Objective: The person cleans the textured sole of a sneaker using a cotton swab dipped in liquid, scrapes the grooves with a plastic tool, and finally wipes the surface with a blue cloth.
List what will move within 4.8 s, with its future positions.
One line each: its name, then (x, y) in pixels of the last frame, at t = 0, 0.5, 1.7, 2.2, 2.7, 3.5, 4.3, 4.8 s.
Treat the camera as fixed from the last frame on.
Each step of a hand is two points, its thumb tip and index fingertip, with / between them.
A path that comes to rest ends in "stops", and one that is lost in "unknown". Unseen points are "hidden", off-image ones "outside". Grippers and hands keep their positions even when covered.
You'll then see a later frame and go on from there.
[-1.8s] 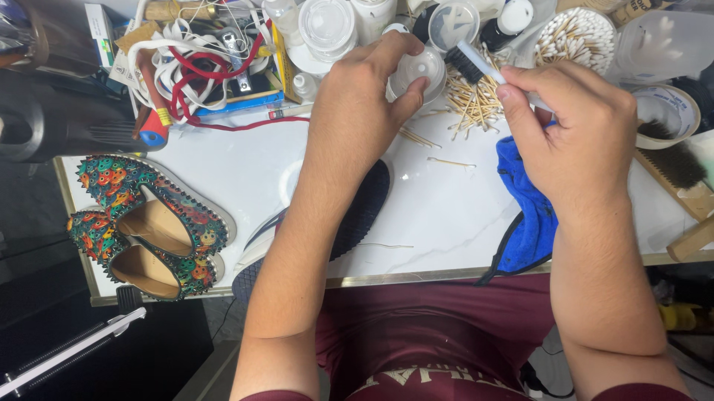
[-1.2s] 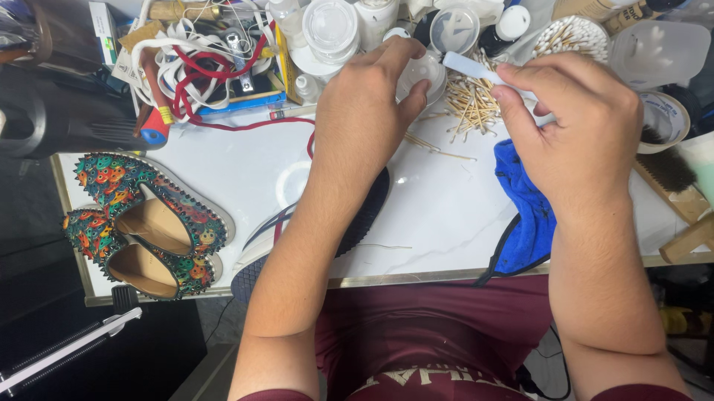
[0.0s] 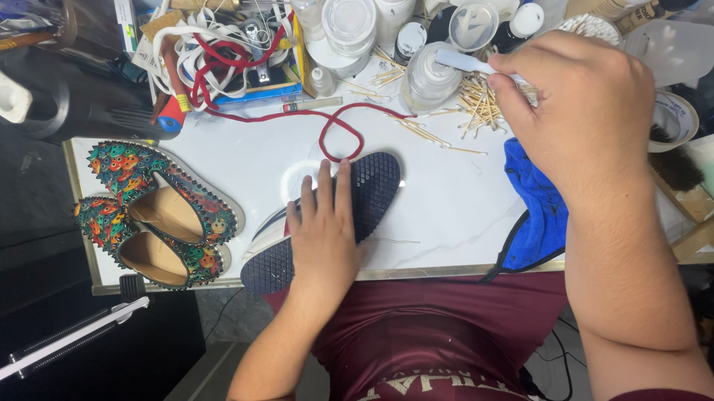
white brush with black bristles: (482, 68) (396, 179) (392, 153) (384, 163) (373, 191) (390, 171) (389, 175) (378, 200)
left hand: (373, 245)/(335, 161) (359, 232)/(307, 168) stops
right hand: (499, 80)/(502, 69) (402, 183)/(396, 174) (387, 164)/(393, 154) (377, 173)/(382, 166) (373, 189)/(378, 182) (386, 178)/(395, 175) (384, 180)/(391, 173) (376, 202)/(381, 193)

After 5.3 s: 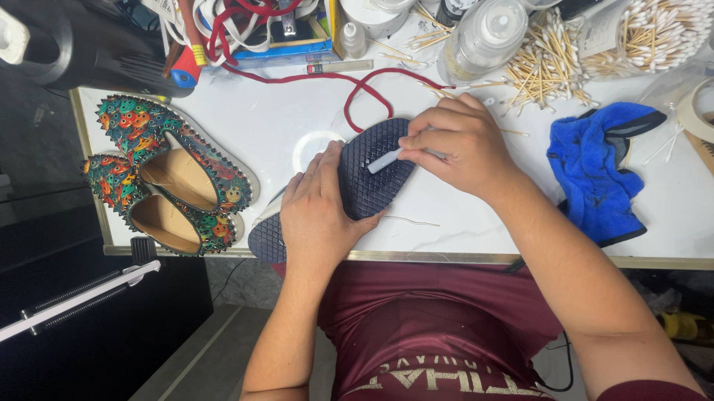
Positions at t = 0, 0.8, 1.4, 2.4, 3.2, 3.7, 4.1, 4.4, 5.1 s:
white brush with black bristles: (404, 153) (411, 166) (414, 172) (404, 180) (386, 166) (405, 164) (429, 179) (402, 151) (428, 150)
left hand: (384, 213)/(332, 144) (384, 214)/(330, 145) (383, 222)/(335, 148) (375, 235)/(344, 152) (376, 237)/(344, 153) (377, 236)/(344, 153) (376, 236)/(345, 153) (377, 237)/(345, 152) (386, 220)/(345, 148)
right hand: (404, 159)/(412, 151) (412, 168)/(415, 160) (415, 173)/(419, 168) (404, 178)/(414, 175) (391, 165)/(396, 164) (410, 166)/(415, 159) (430, 175)/(433, 170) (406, 157)/(413, 148) (435, 160)/(428, 148)

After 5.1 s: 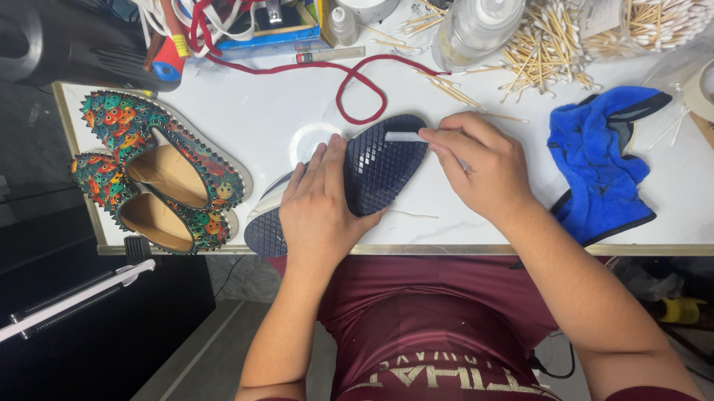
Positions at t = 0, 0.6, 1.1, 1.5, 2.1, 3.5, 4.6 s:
white brush with black bristles: (424, 138) (414, 144) (418, 136) (420, 161) (434, 139) (413, 137) (386, 179)
right hand: (431, 148)/(424, 136) (418, 151)/(416, 140) (420, 148)/(418, 138) (420, 170)/(419, 163) (437, 150)/(435, 135) (409, 151)/(411, 146) (392, 180)/(388, 171)

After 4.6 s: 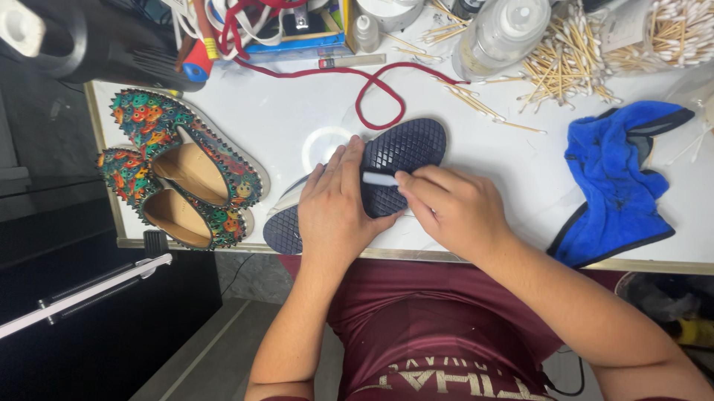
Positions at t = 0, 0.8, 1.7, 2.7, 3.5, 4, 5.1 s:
white brush with black bristles: (399, 183) (411, 191) (423, 196) (422, 200) (429, 166) (409, 199) (530, 149)
blue cloth: (617, 180) (617, 180) (617, 180) (617, 180) (617, 180) (617, 180) (616, 159)
right hand: (405, 184)/(403, 175) (417, 195)/(415, 186) (431, 194)/(429, 184) (430, 201)/(426, 193) (433, 175)/(431, 168) (416, 199)/(414, 193) (599, 178)/(629, 156)

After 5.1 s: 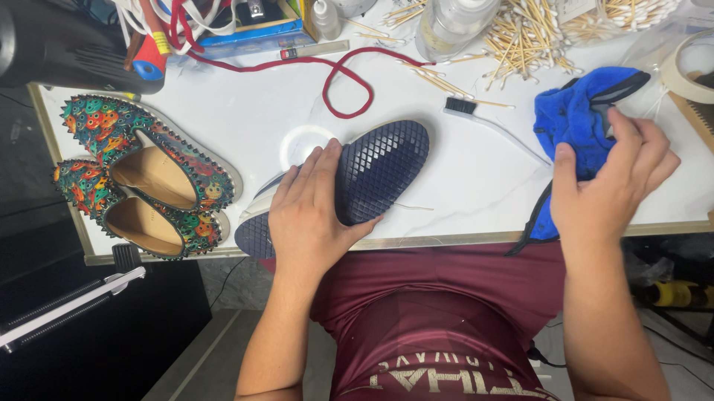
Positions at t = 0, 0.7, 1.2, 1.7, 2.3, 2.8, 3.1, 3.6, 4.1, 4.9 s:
navy-soled sneaker: (338, 190) (342, 195) (344, 191) (341, 192) (343, 194) (370, 210) (392, 223) (383, 206) (378, 188) (409, 199)
blue cloth: (580, 134) (418, 159) (403, 183) (406, 165) (407, 185) (513, 170) (565, 155) (573, 144) (598, 142) (598, 142)
left hand: (375, 216)/(332, 141) (381, 221)/(343, 143) (378, 223)/(346, 144) (380, 219)/(345, 143) (383, 224)/(346, 145) (395, 253)/(335, 172) (412, 273)/(338, 185) (403, 256)/(325, 171) (404, 226)/(331, 155) (440, 248)/(355, 187)
right hand: (568, 154)/(593, 131) (396, 183)/(399, 158) (374, 208)/(379, 198) (374, 215)/(377, 207) (396, 205)/(395, 194) (535, 152)/(549, 148) (587, 142)/(612, 133) (585, 158)/(602, 139) (494, 178)/(506, 153) (448, 180)/(453, 143)

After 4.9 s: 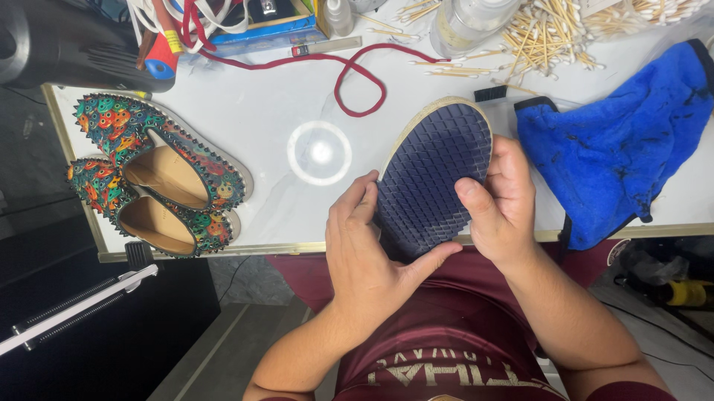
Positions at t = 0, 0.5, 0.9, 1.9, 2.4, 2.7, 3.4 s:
navy-soled sneaker: (422, 198) (413, 199) (365, 187) (366, 180) (359, 177) (362, 177) (365, 176)
white brush with black bristles: (500, 97) (500, 97) (500, 97) (516, 125) (547, 117) (653, 32) hidden
left hand: (452, 249)/(367, 185) (442, 231)/(373, 131) (380, 161)/(348, 105) (327, 150)/(339, 113) (276, 134)/(337, 93) (263, 133)/(339, 91) (269, 129)/(345, 92)
right hand: (463, 180)/(469, 141) (451, 184)/(450, 144) (533, 131)/(544, 113) (532, 130)/(519, 114) (549, 112)/(557, 111) (624, 62)/(639, 45) (536, 8)/outside

